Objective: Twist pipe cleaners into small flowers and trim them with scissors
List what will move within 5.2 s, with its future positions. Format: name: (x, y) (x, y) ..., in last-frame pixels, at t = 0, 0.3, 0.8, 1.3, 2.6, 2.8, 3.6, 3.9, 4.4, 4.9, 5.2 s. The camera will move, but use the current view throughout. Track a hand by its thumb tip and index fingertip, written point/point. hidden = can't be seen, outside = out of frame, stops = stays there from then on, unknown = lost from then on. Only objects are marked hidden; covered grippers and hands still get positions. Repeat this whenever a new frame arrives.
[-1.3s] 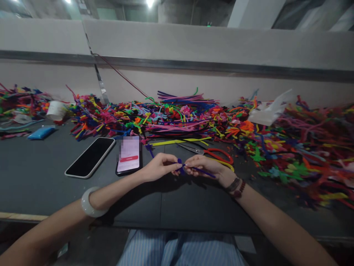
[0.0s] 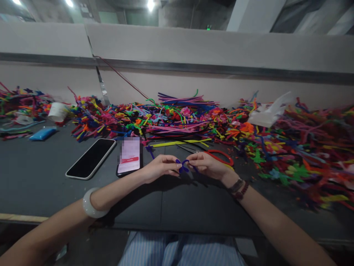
left hand: (182, 166)/(181, 167) (182, 166)/(179, 165) (181, 166)/(176, 166) (182, 166)/(176, 166) (174, 162)/(179, 160) (175, 165)/(181, 163) (177, 167)/(179, 169) (179, 165)/(177, 169) (176, 168)/(178, 169) (176, 165)/(178, 166) (174, 167)/(178, 167)
right hand: (189, 164)/(186, 162) (188, 163)/(186, 162) (185, 163)/(185, 163) (183, 162)/(183, 164) (183, 158)/(183, 166) (182, 164)/(181, 169) (182, 168)/(180, 171) (183, 167)/(181, 170) (181, 166)/(182, 170) stops

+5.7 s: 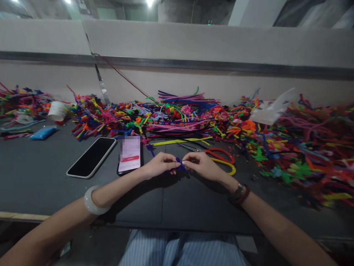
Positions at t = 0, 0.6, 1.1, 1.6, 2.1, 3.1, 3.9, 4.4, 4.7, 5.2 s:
purple pipe cleaner flower: (180, 164) (180, 160) (180, 161) (181, 165) (180, 157) (181, 157) (184, 158) (183, 156) stops
left hand: (182, 164)/(179, 170) (180, 160)/(181, 158) (181, 158)/(181, 159) (181, 161)/(181, 163) (180, 158)/(178, 158) (178, 158)/(176, 163) (183, 165)/(186, 162) (182, 163)/(182, 170) (183, 162)/(182, 170) (180, 156)/(180, 160)
right hand: (183, 162)/(182, 166) (177, 170)/(175, 168) (175, 167)/(176, 170) (185, 161)/(178, 161) (184, 157)/(181, 156) (182, 160)/(178, 160) (186, 157)/(183, 158) (183, 156)/(184, 160) (183, 158)/(184, 160) (183, 157)/(181, 156)

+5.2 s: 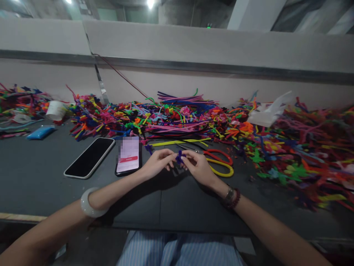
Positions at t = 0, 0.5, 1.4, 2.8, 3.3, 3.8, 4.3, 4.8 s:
purple pipe cleaner flower: (179, 157) (178, 158) (179, 161) (178, 164) (179, 161) (179, 165) (179, 169) (179, 171)
left hand: (179, 157)/(178, 161) (178, 160)/(178, 162) (181, 164)/(179, 166) (180, 165)/(179, 167) (181, 163)/(180, 163) (181, 165)/(181, 168) (181, 168)/(181, 170) (182, 170)/(182, 172)
right hand: (182, 158)/(179, 157) (183, 161)/(180, 155) (183, 160)/(182, 160) (182, 163)/(175, 162) (183, 159)/(177, 156) (183, 163)/(174, 159) (182, 167)/(174, 164) (182, 170)/(175, 169)

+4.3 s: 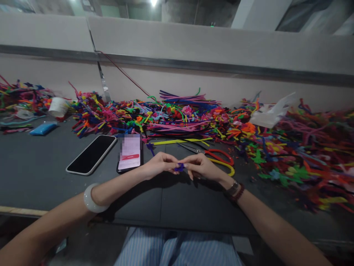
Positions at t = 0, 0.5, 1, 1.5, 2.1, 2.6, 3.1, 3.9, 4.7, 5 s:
purple pipe cleaner flower: (180, 168) (181, 170) (181, 164) (180, 166) (179, 161) (179, 161) (179, 161) (179, 161) (181, 164) (180, 167)
left hand: (183, 167)/(182, 169) (184, 169)/(183, 171) (182, 164)/(182, 165) (182, 167)/(182, 167) (180, 167)/(181, 163) (181, 163)/(180, 162) (181, 165)/(180, 163) (180, 162)/(178, 161) (181, 165)/(182, 163) (182, 168)/(184, 166)

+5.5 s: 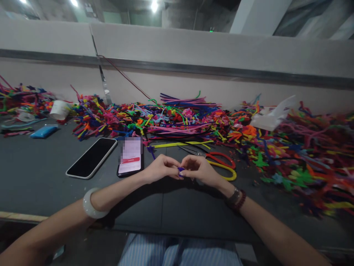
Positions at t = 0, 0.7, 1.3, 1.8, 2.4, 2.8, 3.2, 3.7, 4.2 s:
purple pipe cleaner flower: (181, 171) (181, 164) (180, 162) (180, 160) (181, 161) (181, 159) (180, 164) (181, 163) (179, 160)
left hand: (184, 174)/(185, 172) (180, 162)/(184, 162) (181, 163)/(182, 158) (181, 162)/(178, 162) (180, 163)/(182, 163) (180, 162)/(181, 162) (183, 169)/(185, 161) (179, 161)/(182, 159) (181, 162)/(183, 158)
right hand: (181, 174)/(181, 168) (184, 167)/(184, 164) (183, 165)/(183, 163) (183, 163)/(184, 164) (184, 161)/(184, 169) (184, 162)/(184, 166) (183, 165)/(183, 170) (182, 165)/(180, 168) (184, 162)/(180, 163)

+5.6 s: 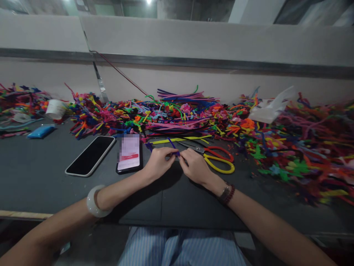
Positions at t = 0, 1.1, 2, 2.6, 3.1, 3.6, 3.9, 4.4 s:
left hand: (174, 156)/(180, 152) (178, 157)/(180, 152) (176, 156)/(177, 154) (176, 161)/(180, 160) (177, 155)/(179, 150) (176, 155)/(177, 153) (176, 155)/(179, 155) (178, 158)/(180, 158)

